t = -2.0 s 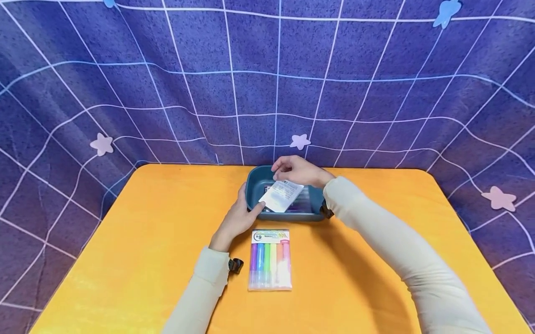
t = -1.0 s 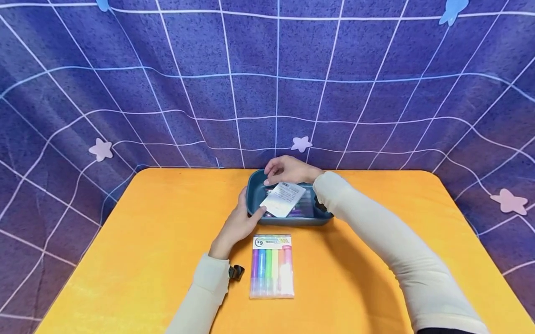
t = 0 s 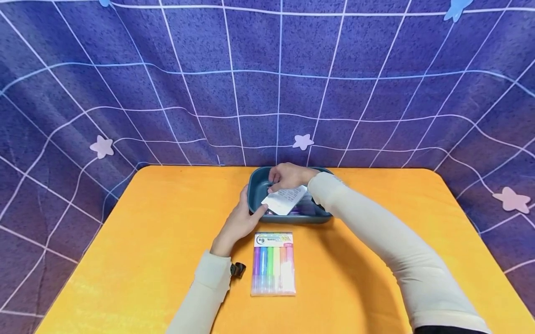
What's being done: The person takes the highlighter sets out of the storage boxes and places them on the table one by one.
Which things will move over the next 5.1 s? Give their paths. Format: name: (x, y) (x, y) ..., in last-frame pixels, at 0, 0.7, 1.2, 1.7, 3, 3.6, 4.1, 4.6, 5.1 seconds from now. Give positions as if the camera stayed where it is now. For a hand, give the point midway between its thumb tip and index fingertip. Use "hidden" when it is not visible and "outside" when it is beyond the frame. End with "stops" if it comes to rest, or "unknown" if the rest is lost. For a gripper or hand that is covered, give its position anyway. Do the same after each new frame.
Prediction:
white notepad with barcode: (284, 199) (293, 201) (302, 204) (304, 202) (305, 200) (304, 197) stops
right hand: (265, 188) (274, 195) (281, 196) (285, 198) (287, 193) (286, 188) (282, 185) stops

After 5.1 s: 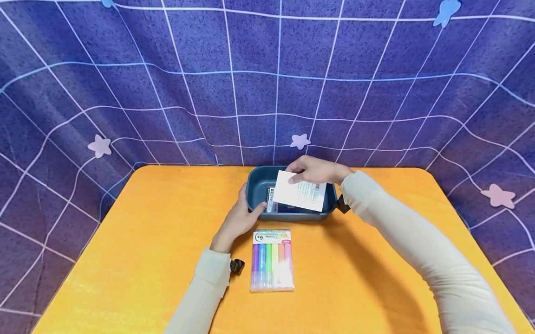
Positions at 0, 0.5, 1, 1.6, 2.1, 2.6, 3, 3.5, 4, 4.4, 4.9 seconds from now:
white notepad with barcode: (300, 191) (301, 197) (303, 202) (306, 206) (308, 213) (312, 221) (313, 227) (314, 235) (315, 243) (315, 245) (315, 248)
right hand: (280, 183) (281, 189) (283, 192) (289, 194) (295, 199) (298, 204) (302, 209) (305, 217) (309, 223) (311, 226) (310, 232)

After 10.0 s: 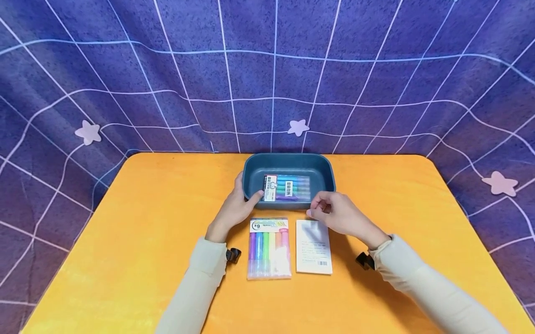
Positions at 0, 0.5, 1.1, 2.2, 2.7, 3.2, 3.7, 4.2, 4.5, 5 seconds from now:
right hand: (304, 213) (299, 202) (294, 192) (287, 180) (283, 179) (283, 179) (281, 180) (279, 178) (277, 179) (275, 181)

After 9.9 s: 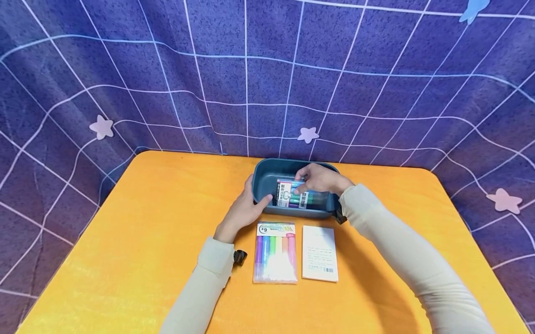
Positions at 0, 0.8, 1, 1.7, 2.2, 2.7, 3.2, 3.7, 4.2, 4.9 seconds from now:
pack of blue, green and purple highlighters: (302, 196) (303, 193) (303, 192) (307, 187) (307, 182) (312, 180) (318, 181) (323, 184) (330, 185) (338, 191)
right hand: (289, 190) (290, 187) (290, 186) (294, 178) (297, 174) (304, 171) (310, 171) (318, 174) (327, 175) (335, 182)

